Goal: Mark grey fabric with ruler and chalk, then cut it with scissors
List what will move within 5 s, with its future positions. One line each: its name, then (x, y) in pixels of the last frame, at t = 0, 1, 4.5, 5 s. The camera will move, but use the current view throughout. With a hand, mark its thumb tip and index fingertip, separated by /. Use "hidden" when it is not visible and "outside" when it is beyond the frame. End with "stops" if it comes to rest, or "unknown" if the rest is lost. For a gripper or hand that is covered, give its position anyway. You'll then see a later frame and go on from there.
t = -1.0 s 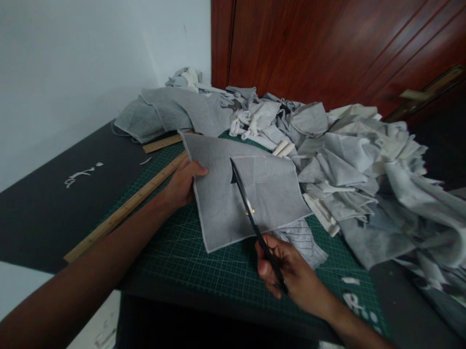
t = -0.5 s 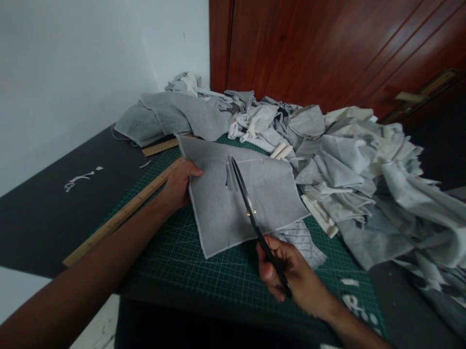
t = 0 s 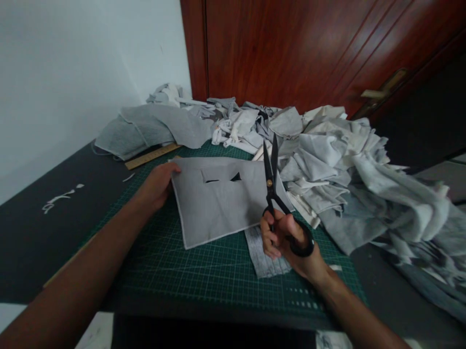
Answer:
black tailor scissors: (271, 191) (295, 187) hidden (240, 265)
large grey hemmed fabric square: hidden (234, 195) (225, 205) (218, 202)
right hand: (288, 217)/(270, 230) (312, 214)/(298, 229) unknown

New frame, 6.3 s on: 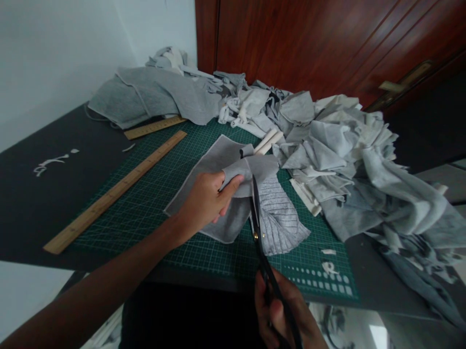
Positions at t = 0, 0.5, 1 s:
right hand: (274, 299)/(254, 299) (270, 299)/(254, 296) (270, 302)/(260, 308)

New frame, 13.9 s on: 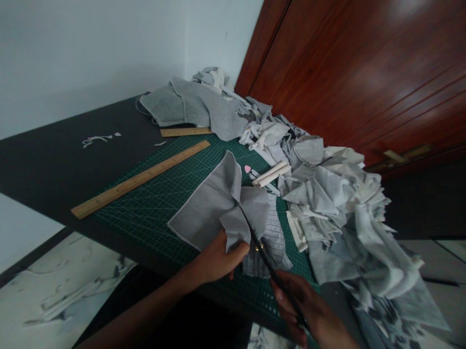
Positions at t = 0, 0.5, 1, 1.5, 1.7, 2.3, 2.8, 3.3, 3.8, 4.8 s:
black tailor scissors: (261, 251) (259, 246) (258, 241) (289, 257) (314, 252) (310, 252) (324, 270) (320, 254) (341, 271) (341, 271)
large grey hemmed fabric square: (217, 204) (216, 202) (217, 202) (223, 205) (223, 205) (223, 205) (220, 206) (218, 212) (218, 212) (335, 137)
small grey fabric rectangle: hidden hidden (237, 228) (222, 219) (178, 153) (169, 176) stops
left hand: (247, 246)/(243, 245) (247, 247)/(243, 245) (247, 248)/(241, 251) (237, 217)/(243, 226) (199, 151)/(218, 156) (215, 239)/(221, 230) (223, 257)/(231, 235) (219, 170)/(226, 146) (231, 158)/(234, 150) (243, 87)/(237, 104)
right hand: (283, 286)/(271, 301) (272, 275)/(269, 287) (269, 272)/(262, 282) (294, 301)/(279, 306) (298, 283)/(287, 285) (287, 274)/(278, 276) (291, 271)/(284, 271) (315, 261)/(306, 252) (223, 258)/(215, 261) (379, 188)/(357, 191)

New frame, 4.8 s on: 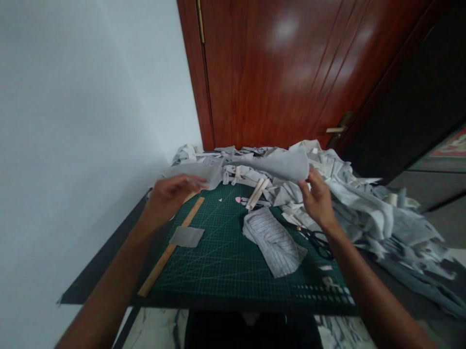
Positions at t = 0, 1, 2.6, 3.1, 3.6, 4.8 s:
large grey hemmed fabric square: (262, 165) (253, 257) hidden (223, 256) (225, 260) (252, 259)
striped grey fabric piece: (277, 244) (277, 244) (277, 244) (277, 244) (299, 204) (304, 172)
small light grey fabric scrap: hidden hidden hidden hidden (273, 234) (285, 189)
left hand: (202, 183)/(204, 185) (230, 211)/(224, 196) unknown
right hand: (297, 179)/(295, 183) (317, 235)/(311, 231) (332, 250)/(323, 244) (289, 247)/(289, 225) (312, 208)/(307, 196) (289, 188)/(287, 179)

